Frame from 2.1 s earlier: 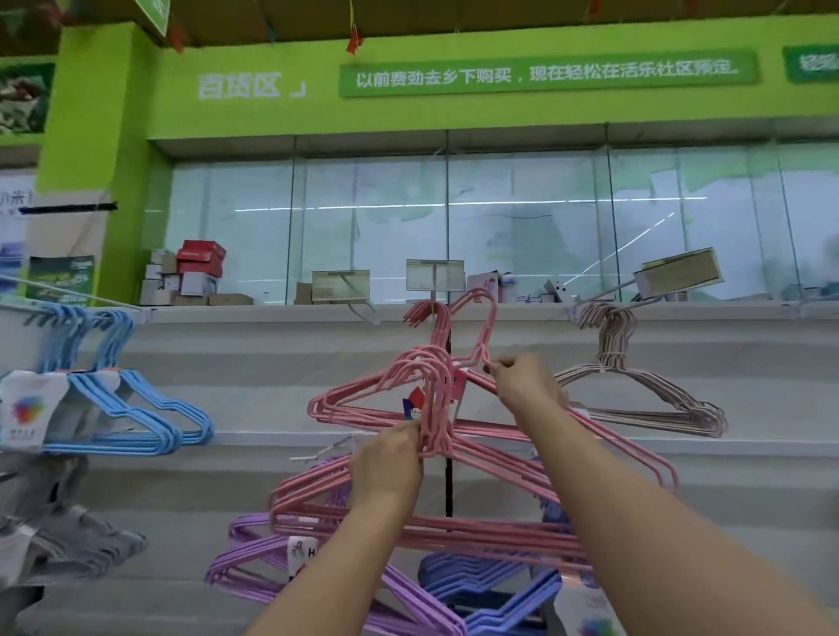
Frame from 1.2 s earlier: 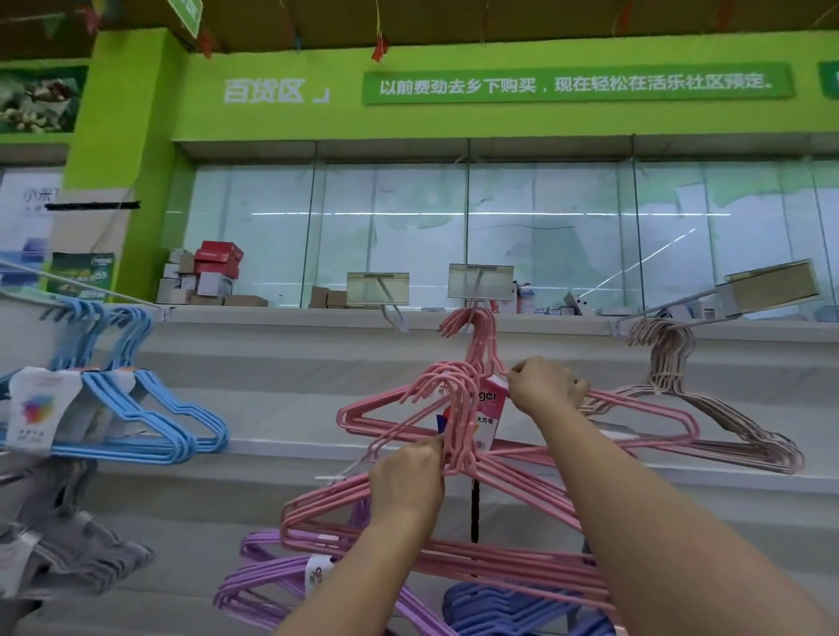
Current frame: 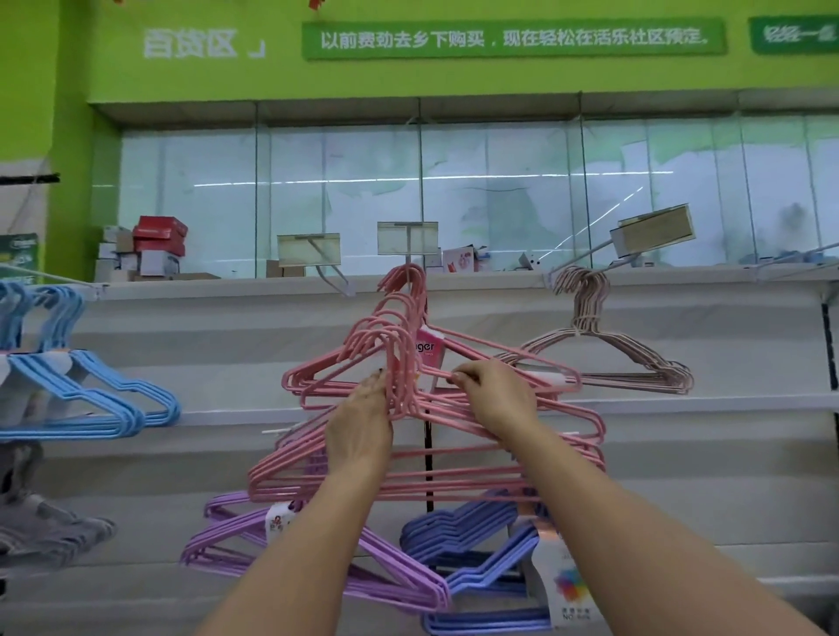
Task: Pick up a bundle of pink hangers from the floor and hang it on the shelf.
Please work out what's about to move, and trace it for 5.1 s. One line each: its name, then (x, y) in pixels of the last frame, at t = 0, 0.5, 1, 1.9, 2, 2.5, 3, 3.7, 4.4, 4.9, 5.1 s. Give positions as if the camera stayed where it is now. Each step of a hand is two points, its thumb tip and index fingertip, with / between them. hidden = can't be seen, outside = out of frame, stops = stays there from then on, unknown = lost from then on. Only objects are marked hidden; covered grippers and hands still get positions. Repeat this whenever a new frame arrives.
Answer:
bundle of pink hangers: (417, 446) (409, 436) (408, 430) (406, 449) (405, 454) (416, 458) (411, 426) (415, 413) (410, 413) stops
left hand: (373, 396)/(385, 364) (365, 395)/(372, 365) (373, 386)/(382, 373) (370, 403)/(380, 387) (367, 406)/(378, 386) (369, 407)/(381, 362) (364, 383)/(375, 327) (375, 368)/(387, 316) (381, 359)/(390, 323) (392, 401)/(400, 376) (379, 381)/(392, 355)
right hand: (454, 367)/(447, 377) (504, 332)/(495, 352) (463, 314)/(453, 336) (415, 383)/(422, 414) (412, 393)/(416, 425) (437, 396)/(432, 411) (446, 342)/(441, 336) (449, 329)/(442, 333) (455, 338)/(447, 350) (412, 324)/(412, 336) (434, 333)/(433, 339)

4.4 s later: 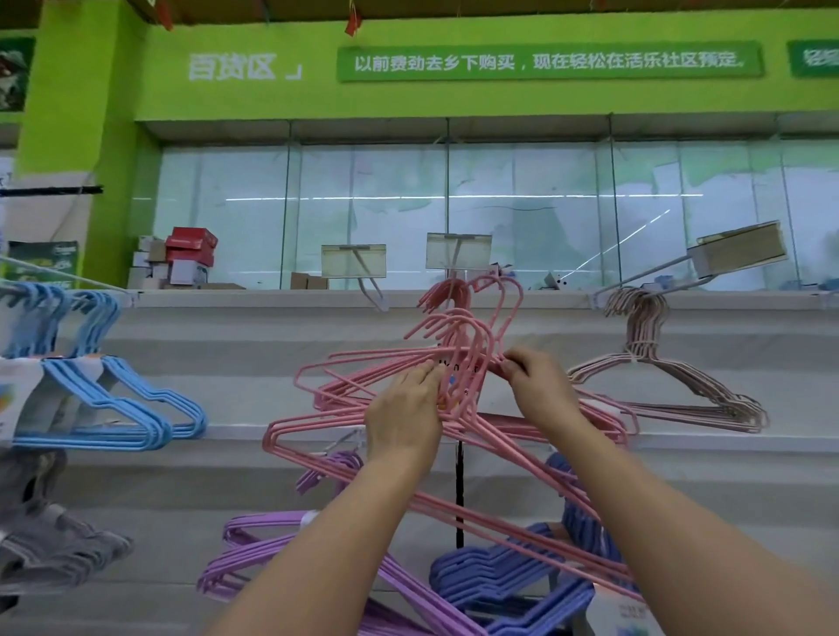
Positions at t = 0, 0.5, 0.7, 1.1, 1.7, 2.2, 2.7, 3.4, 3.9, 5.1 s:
bundle of pink hangers: (456, 439) (456, 433) (456, 432) (450, 421) (469, 412) (481, 415) (473, 387) (453, 376) (460, 386) (450, 386)
left hand: (427, 379)/(437, 340) (435, 425)/(445, 398) (422, 402)/(436, 375) (398, 384)/(408, 379) (510, 364)/(478, 333) (502, 333)/(486, 350) (446, 338)/(453, 318) (418, 319)/(422, 306) (433, 346)/(428, 328) (410, 355)/(404, 341)
right hand: (505, 359)/(495, 372) (456, 342)/(456, 354) (479, 352)/(477, 358) (464, 349)/(469, 382) (512, 400)/(478, 367) (524, 383)/(508, 370) (516, 343)/(501, 341) (489, 330)/(473, 324) (483, 353)/(487, 345) (492, 357)/(492, 348)

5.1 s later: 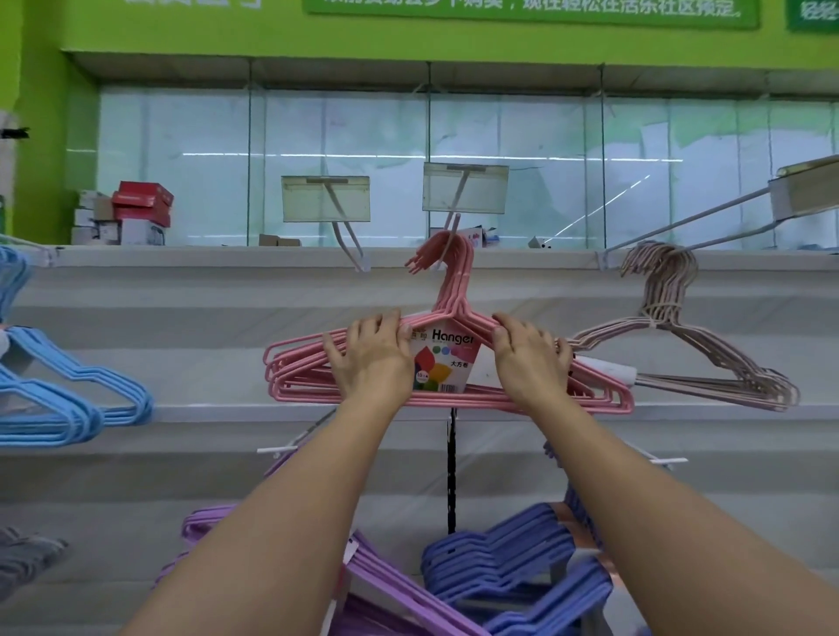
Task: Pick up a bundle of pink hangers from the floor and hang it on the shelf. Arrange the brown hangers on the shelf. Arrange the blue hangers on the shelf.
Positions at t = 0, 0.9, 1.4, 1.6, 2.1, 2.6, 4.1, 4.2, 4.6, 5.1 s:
bundle of brown hangers: (662, 348) (662, 348) (668, 350) (659, 348) (635, 347) (639, 342) (649, 341) (651, 340) (655, 338) (659, 345)
left hand: (401, 321)/(392, 304) (470, 358)/(460, 314) (638, 326)/(613, 297) (634, 330)/(607, 303) (608, 328)/(596, 327) (601, 338)/(601, 331) (633, 318)/(629, 299) (643, 314)/(648, 294) (645, 321)/(610, 272) (647, 327)/(620, 304)
right hand: (500, 322)/(497, 312) (668, 363)/(683, 345) (808, 385)/(829, 387) (780, 385)/(806, 383) (746, 381)/(750, 366) (755, 362)/(752, 354) (644, 278)/(682, 263) (647, 276)/(681, 263) (656, 279)/(678, 263) (668, 324)/(684, 298)

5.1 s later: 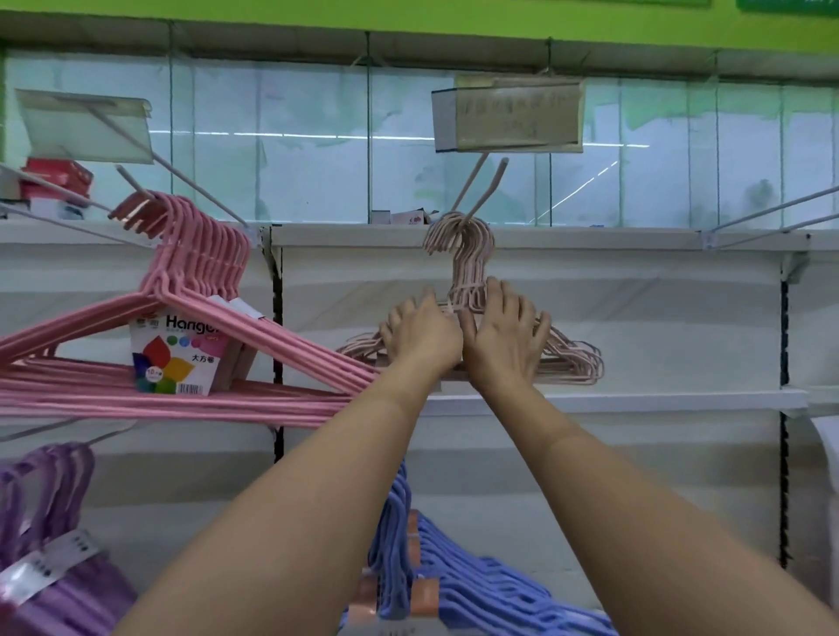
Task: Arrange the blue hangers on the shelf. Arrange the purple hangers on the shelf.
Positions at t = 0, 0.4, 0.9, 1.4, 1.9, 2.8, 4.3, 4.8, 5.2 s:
bundle of brown hangers: (469, 330) (467, 313) stops
bundle of periwinkle-blue hangers: (413, 590) (413, 590) (393, 614) (401, 626) (383, 620) (380, 632) stops
bundle of purple hangers: (46, 577) (46, 577) (46, 577) (46, 577) (46, 577) (46, 577) (62, 593) (77, 585) (57, 608)
left hand: (442, 310)/(427, 284) (451, 354)/(462, 333) (322, 596)/(317, 567) (314, 629)/(307, 589) (295, 615)/(289, 564) (303, 631)/(303, 578) outside outside/(11, 504) outside
right hand: (467, 306)/(495, 276) (476, 471)/(474, 435) (419, 579)/(440, 554) (413, 588)/(440, 559) (402, 584)/(434, 566) (395, 595)/(428, 554) outside/(152, 583) outside/(129, 615) outside/(139, 601)

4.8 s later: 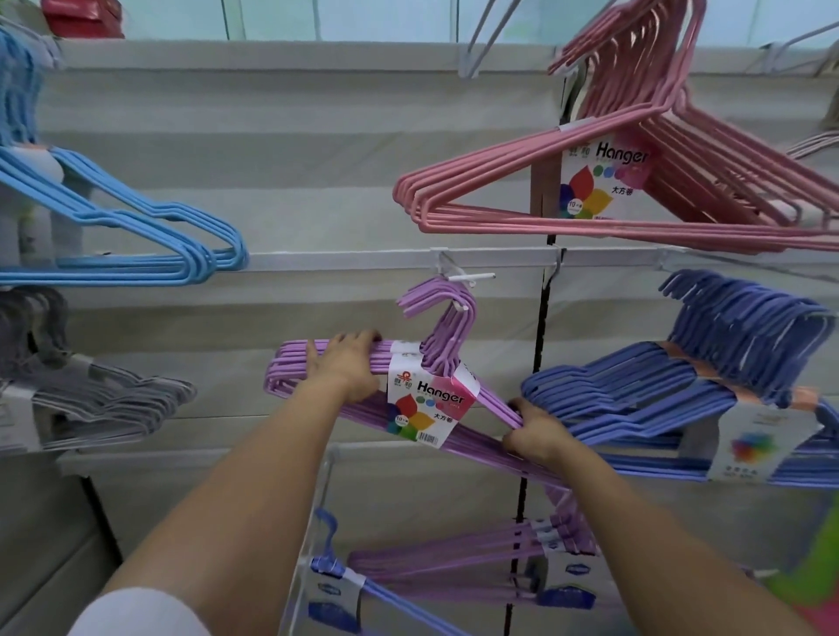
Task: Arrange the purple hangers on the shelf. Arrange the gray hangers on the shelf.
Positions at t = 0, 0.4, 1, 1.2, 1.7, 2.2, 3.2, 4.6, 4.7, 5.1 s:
bundle of purple hangers: (427, 396) (437, 408) (467, 401) (462, 397) (453, 401) (454, 399) (478, 394) stops
bundle of gray hangers: (46, 400) (46, 400) (46, 400) (46, 400) (46, 400) (46, 400) (46, 400) (69, 395) (77, 391) (48, 398)
left hand: (377, 380)/(380, 333) (363, 394)/(376, 343) (383, 419)/(394, 361) (377, 407)/(389, 357) (413, 400)/(390, 350) (406, 384)/(387, 367) outside outside/(1, 371) outside/(9, 375) outside
right hand: (506, 441)/(505, 412) (521, 429)/(515, 403) (560, 386)/(548, 355) (553, 388)/(545, 359) (509, 390)/(517, 351) (503, 372)/(507, 355) (202, 444)/(208, 417) (69, 385)/(115, 374) (80, 385)/(122, 371) (47, 367)/(73, 345)

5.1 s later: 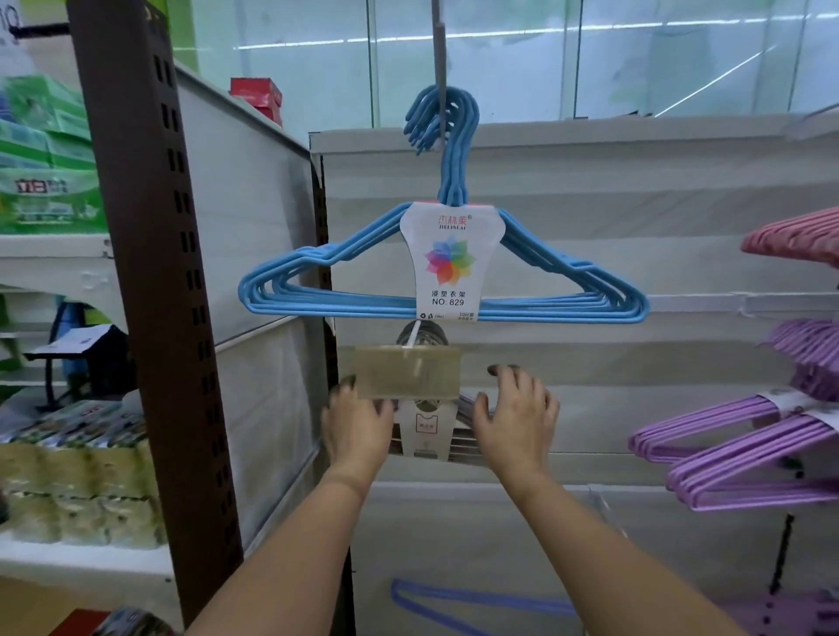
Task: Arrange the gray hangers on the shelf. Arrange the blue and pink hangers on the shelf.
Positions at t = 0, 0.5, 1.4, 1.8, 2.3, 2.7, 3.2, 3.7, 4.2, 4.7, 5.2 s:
pack of wide blue hangers: (498, 610) (498, 610) (498, 610) (498, 610) (498, 610) (498, 610) (498, 610) outside outside outside outside
left hand: (381, 393)/(371, 387) (322, 301)/(292, 261) (343, 289)/(299, 248) (389, 402)/(369, 378) (577, 581)/(565, 559) outside outside outside/(554, 594) (585, 619)/(569, 603) (573, 597)/(563, 586) (581, 635)/(566, 594)
right hand: (478, 396)/(489, 377) (531, 280)/(554, 244) (538, 261)/(556, 233) (558, 402)/(579, 364) outside outside outside outside/(679, 635) (655, 621)/(660, 624) (648, 600)/(655, 604) (660, 631)/(667, 616)

